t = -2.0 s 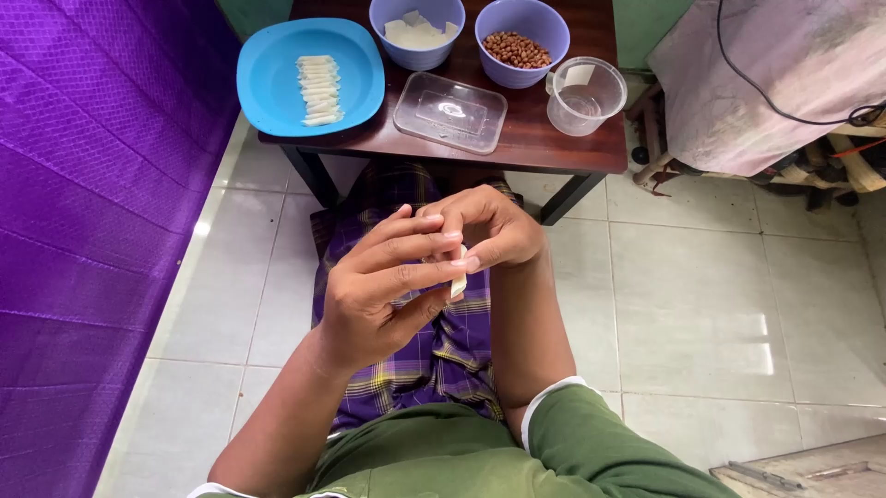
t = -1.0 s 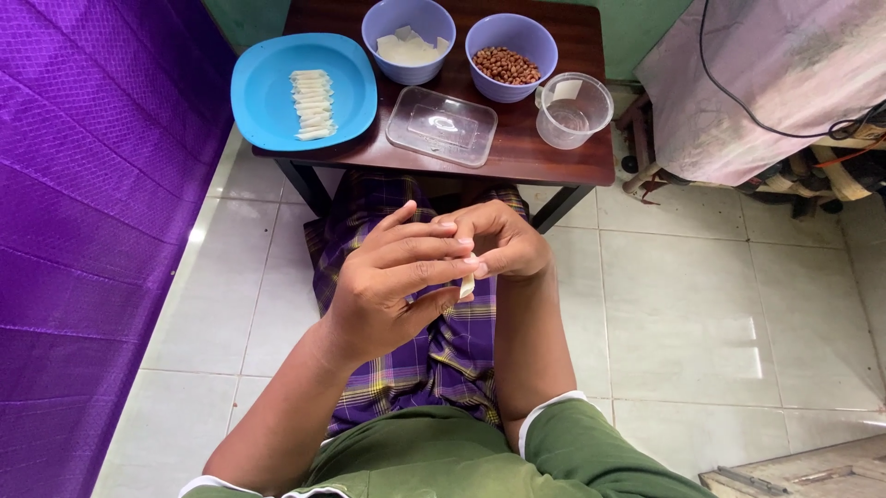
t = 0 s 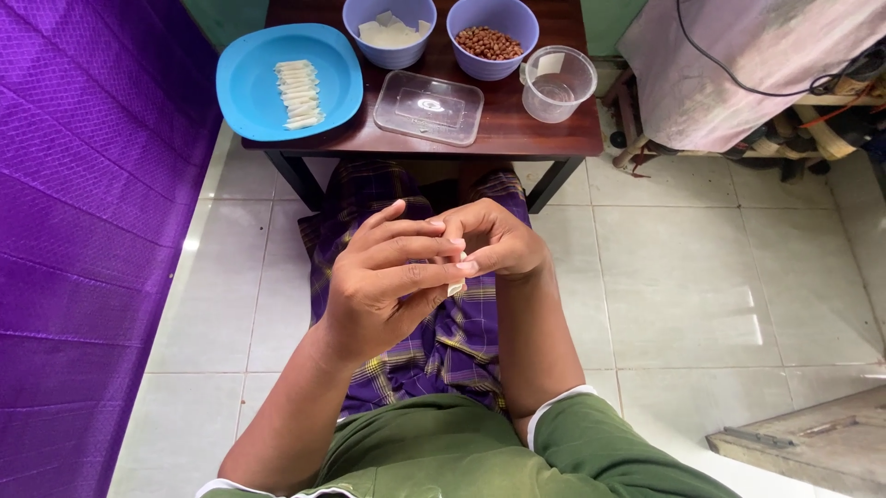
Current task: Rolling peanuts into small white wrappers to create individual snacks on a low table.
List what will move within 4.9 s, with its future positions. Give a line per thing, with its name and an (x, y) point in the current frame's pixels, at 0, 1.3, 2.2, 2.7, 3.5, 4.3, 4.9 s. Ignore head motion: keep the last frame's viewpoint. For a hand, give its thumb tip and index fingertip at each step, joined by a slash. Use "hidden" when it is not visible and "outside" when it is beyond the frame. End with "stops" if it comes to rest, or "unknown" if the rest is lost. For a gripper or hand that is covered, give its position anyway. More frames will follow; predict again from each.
rolled white wrapper snack: (457, 279) (462, 280) (442, 274) (439, 238) (331, 135) (305, 127) (313, 132)
left hand: (458, 274)/(467, 273) (459, 283)/(465, 270) (440, 269)/(449, 260) (434, 248)/(436, 241) (301, 143)/(294, 127) (299, 144)/(303, 135) (300, 143)/(311, 140)
right hand: (467, 274)/(466, 269) (470, 273)/(468, 265) (450, 269)/(450, 261) (444, 242)/(442, 239) (340, 137)/(342, 134) (316, 136)/(319, 133) (325, 136)/(323, 133)

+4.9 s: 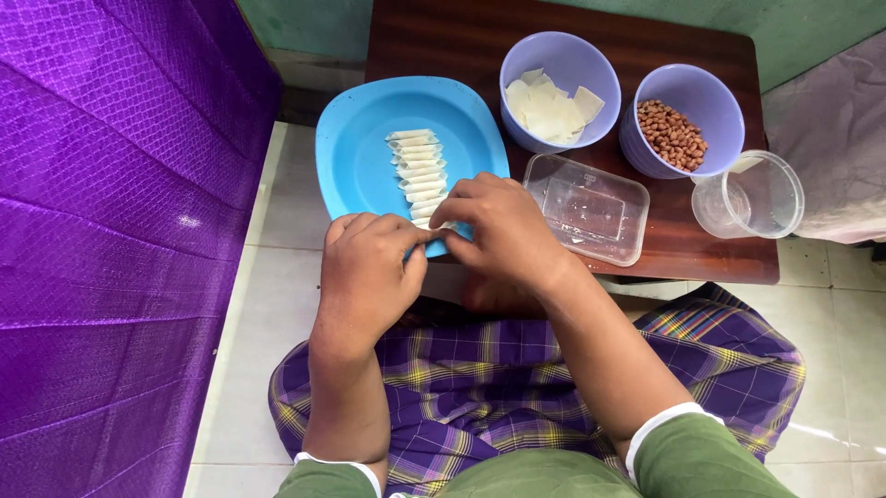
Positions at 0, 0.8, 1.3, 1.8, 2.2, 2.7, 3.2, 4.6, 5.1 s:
left hand: (416, 246)/(430, 242) (407, 249)/(430, 247) (414, 249)/(432, 232) (426, 253)/(427, 204) (426, 252)/(426, 203) (430, 255)/(428, 201) (434, 254)/(429, 202) (483, 321)/(470, 238) (688, 205)/(701, 136)
right hand: (445, 234)/(443, 231) (449, 243)/(451, 242) (447, 241)/(447, 221) (443, 254)/(437, 198) (441, 255)/(438, 197) (441, 257)/(433, 192) (440, 258)/(432, 193) (476, 310)/(465, 231) (693, 241)/(748, 144)

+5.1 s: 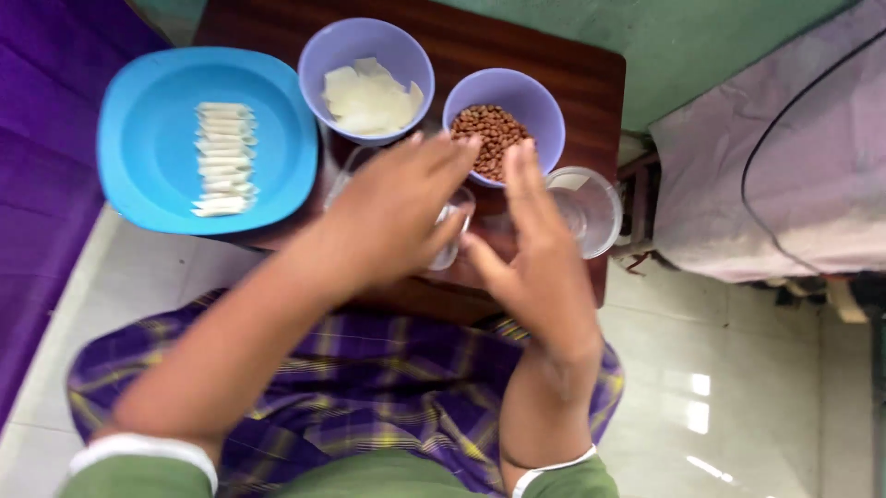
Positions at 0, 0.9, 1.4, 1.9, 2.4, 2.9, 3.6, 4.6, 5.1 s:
left hand: (464, 207)/(474, 138) (466, 175)/(475, 150) (468, 172)/(481, 150) (469, 168)/(476, 155) (475, 156)/(477, 149) (481, 150)/(482, 141) (483, 153)/(482, 144) (494, 154)/(495, 144) (494, 158)/(496, 145)
right hand: (469, 243)/(510, 150) (495, 185)/(494, 142) (494, 171)/(495, 140) (501, 164)/(505, 158) (506, 163)/(507, 157) (502, 172)/(504, 167) (509, 163)/(508, 161) (504, 169)/(505, 164) (514, 161)/(513, 157)

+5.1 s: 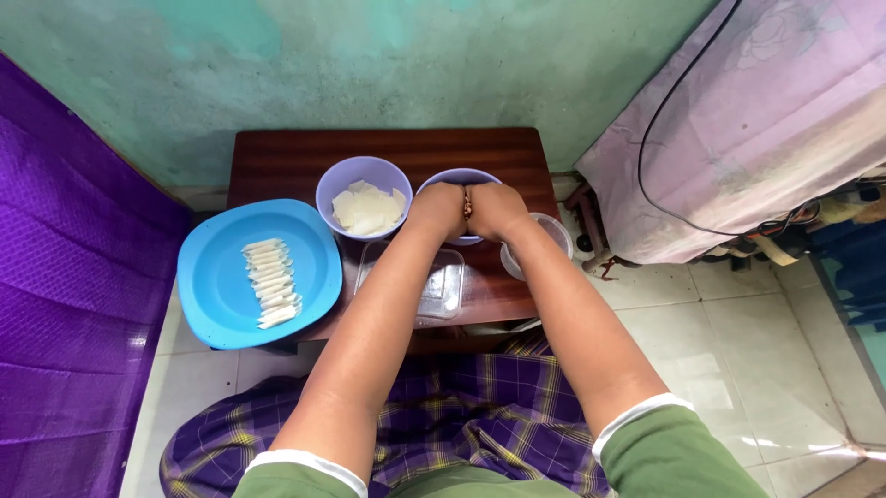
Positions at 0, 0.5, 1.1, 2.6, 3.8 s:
left hand: (457, 219)/(456, 210) (457, 217)/(456, 208) (456, 219)/(457, 208) (447, 209)/(445, 201) (437, 224)/(441, 221)

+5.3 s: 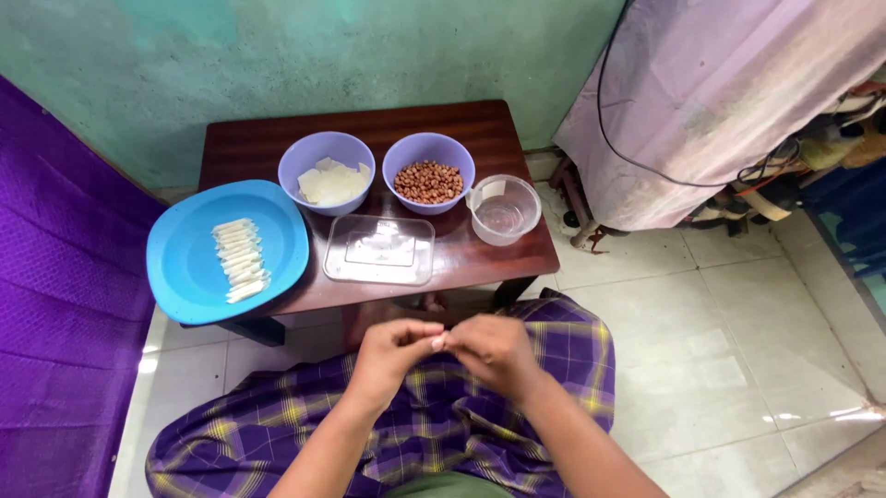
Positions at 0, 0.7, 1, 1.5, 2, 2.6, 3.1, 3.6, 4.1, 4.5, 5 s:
left hand: (436, 344)/(441, 329) (448, 345)/(445, 322) (419, 281)/(418, 260) (406, 209)/(407, 210) (408, 203)/(408, 204) (430, 263)/(425, 243) (435, 296)/(427, 278) (440, 287)/(427, 266) (440, 281)/(430, 264) (433, 280)/(425, 267) (406, 224)/(414, 217)
right hand: (448, 344)/(443, 343) (459, 341)/(457, 341) (461, 267)/(461, 260) (439, 195)/(441, 194) (435, 205)/(445, 200) (423, 246)/(426, 243) (426, 284)/(434, 275) (434, 277)/(440, 274) (437, 267)/(441, 270) (435, 268)/(437, 267) (440, 222)/(429, 206)

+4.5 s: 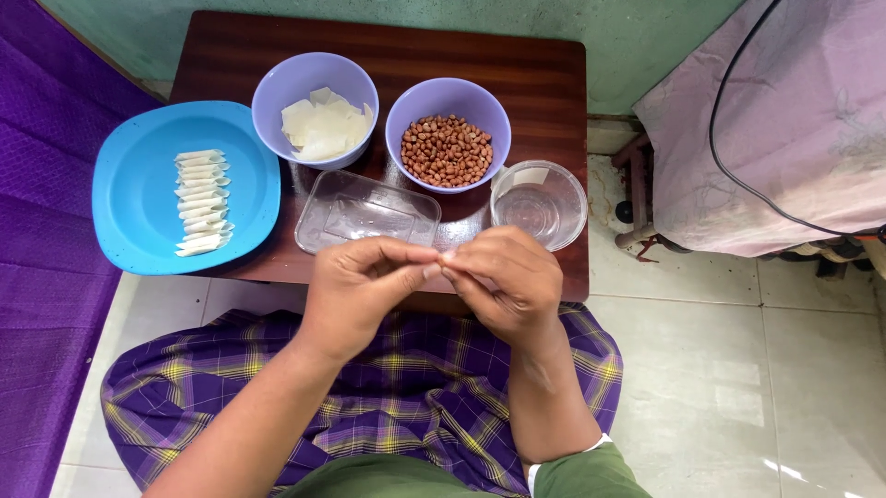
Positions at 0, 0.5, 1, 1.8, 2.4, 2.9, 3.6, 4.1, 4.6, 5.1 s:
left hand: (436, 272)/(430, 252) (424, 180)/(437, 174) (439, 157)/(441, 141) (428, 147)/(434, 146) (435, 167)/(434, 159) (483, 258)/(481, 247) (482, 247)/(475, 250) (416, 169)/(424, 170) (430, 164)/(435, 162) (442, 168)/(445, 173)
right hand: (441, 260)/(444, 260) (466, 193)/(457, 168) (466, 159)/(444, 117) (467, 143)/(451, 123) (472, 161)/(450, 123) (497, 208)/(498, 206) (512, 202)/(526, 197) (454, 189)/(444, 144) (478, 197)/(454, 157) (486, 202)/(481, 174)

